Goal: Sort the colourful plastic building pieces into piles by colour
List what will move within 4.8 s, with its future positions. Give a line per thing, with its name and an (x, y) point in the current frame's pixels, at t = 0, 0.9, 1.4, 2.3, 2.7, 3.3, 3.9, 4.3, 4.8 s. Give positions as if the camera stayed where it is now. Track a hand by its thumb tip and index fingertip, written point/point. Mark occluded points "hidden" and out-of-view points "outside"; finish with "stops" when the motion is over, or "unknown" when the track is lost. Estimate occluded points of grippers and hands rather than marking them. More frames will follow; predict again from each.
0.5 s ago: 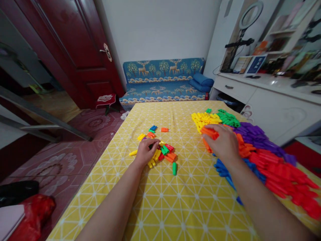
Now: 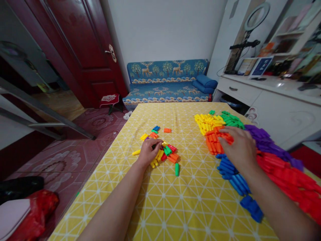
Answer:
red building piece: (173, 149) (173, 146) (175, 140) (303, 170) hidden hidden hidden hidden hidden
green building piece: (168, 151) (163, 146) (160, 145) (159, 145) (156, 146) (159, 143) (159, 143) (170, 144) (169, 142)
orange building piece: (174, 158) (174, 158) (174, 158) (174, 158) (174, 158) (174, 158) (172, 143) hidden hidden
purple building piece: hidden (144, 140) (144, 140) (144, 140) (144, 140) hidden hidden hidden (154, 141)
left hand: (161, 143)/(164, 143) (164, 151)/(167, 143) (163, 148)/(164, 143) (163, 145)/(164, 143) (161, 143)/(164, 143) (155, 138)/(158, 138) (154, 137)/(157, 133) (164, 150)/(166, 139) (155, 142)/(158, 137)
right hand: (218, 139)/(217, 134) (175, 150)/(170, 143) (174, 142)/(176, 137) (314, 171)/(308, 167) unknown

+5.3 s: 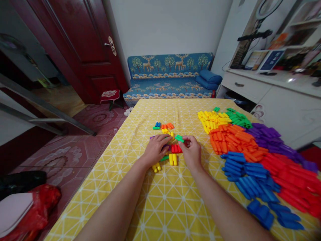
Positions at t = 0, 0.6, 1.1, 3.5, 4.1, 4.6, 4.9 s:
green building piece: (180, 139) (176, 139) (208, 119) hidden hidden hidden hidden
left hand: (168, 146)/(175, 137) (164, 144)/(171, 141) (161, 145)/(170, 146) (161, 141)/(166, 136) (147, 134)/(148, 129) (156, 129)/(158, 126) (151, 145)/(154, 140)
right hand: (180, 142)/(183, 139) (178, 142)/(179, 140) (209, 122)/(209, 119) (211, 113)/(211, 109) (181, 140)/(181, 134) (183, 137)/(183, 133) (190, 133)/(189, 131)

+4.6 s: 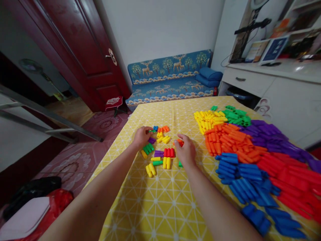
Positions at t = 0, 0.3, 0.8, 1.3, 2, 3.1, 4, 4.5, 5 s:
bunch of green building pieces: (148, 149) (149, 148) (154, 138) (170, 174) (163, 144) (170, 146) (169, 140) (161, 146) (156, 144)
left hand: (152, 133)/(154, 130) (146, 149)/(149, 144) (156, 142)/(157, 136) (172, 180)/(176, 171) (165, 148)/(166, 139) (160, 148)/(156, 141) (162, 145)/(163, 143) (155, 140)/(163, 134) (146, 138)/(157, 132)
right hand: (177, 140)/(177, 135) (183, 136)/(183, 134) (184, 135)/(183, 134) (183, 136)/(181, 135) (179, 164)/(179, 160) (168, 148)/(170, 139) (168, 145)/(170, 137) (164, 148)/(162, 136) (156, 158)/(152, 146)

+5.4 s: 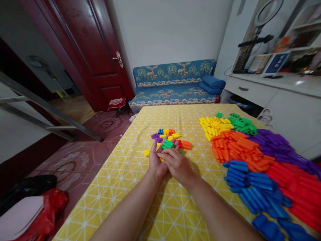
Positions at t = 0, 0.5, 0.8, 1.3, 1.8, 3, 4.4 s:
bunch of green building pieces: (168, 144) (165, 144) (170, 145) (176, 149) (165, 143) (172, 151) hidden
left hand: (157, 140)/(167, 135) (161, 141)/(164, 134) (165, 141)/(172, 136) (175, 145)/(180, 145) (153, 138)/(169, 135) (152, 138)/(172, 134) (147, 139)/(172, 135)
right hand: (165, 159)/(157, 155) (174, 150)/(173, 145) (174, 151)/(172, 138) (179, 152)/(175, 143) (187, 143)/(189, 143) (166, 155)/(171, 146) (206, 141)/(185, 134)

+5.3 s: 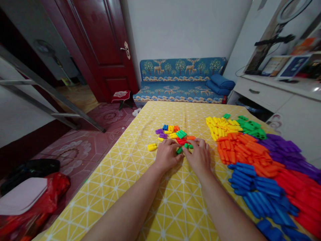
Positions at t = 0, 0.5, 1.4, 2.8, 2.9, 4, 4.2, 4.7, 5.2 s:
bunch of green building pieces: (184, 147) (180, 137) (176, 140) (184, 142) (187, 142) (183, 145) (193, 141) (259, 116) hidden
left hand: (183, 154)/(183, 146) (171, 135)/(173, 132) (175, 149)/(179, 142) (179, 140)/(178, 140) (179, 140)/(179, 139) (179, 142)/(181, 138) (178, 140)/(181, 135) (177, 140)/(179, 138) (172, 140)/(177, 138)
right hand: (185, 147)/(187, 141) (182, 142)/(184, 135) (180, 137)/(175, 132) (176, 142)/(179, 135) (179, 140)/(181, 137) (178, 141)/(178, 137) (187, 136)/(186, 134) (261, 99)/(257, 106) (236, 101)/(231, 105)

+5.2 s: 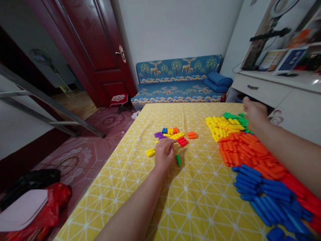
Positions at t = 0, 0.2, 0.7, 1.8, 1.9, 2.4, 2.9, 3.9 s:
bunch of yellow building pieces: (176, 137) (176, 137) (171, 142) (171, 144) (175, 146) (177, 147) (206, 117) hidden
purple building piece: (162, 138) (162, 138) (165, 146) (170, 137) stops
left hand: (171, 145)/(176, 142) (162, 143)/(158, 133) (167, 148)/(167, 138) (168, 143)/(171, 137) (171, 146)/(175, 138) (171, 151)/(176, 135) (172, 149)/(174, 136) (165, 144)/(168, 137)
right hand: (235, 100)/(230, 104) (186, 127)/(190, 122) (170, 145)/(166, 139) (177, 148)/(175, 141) (176, 149)/(173, 140) (180, 148)/(173, 141) (207, 119)/(209, 115) (178, 156)/(177, 146)

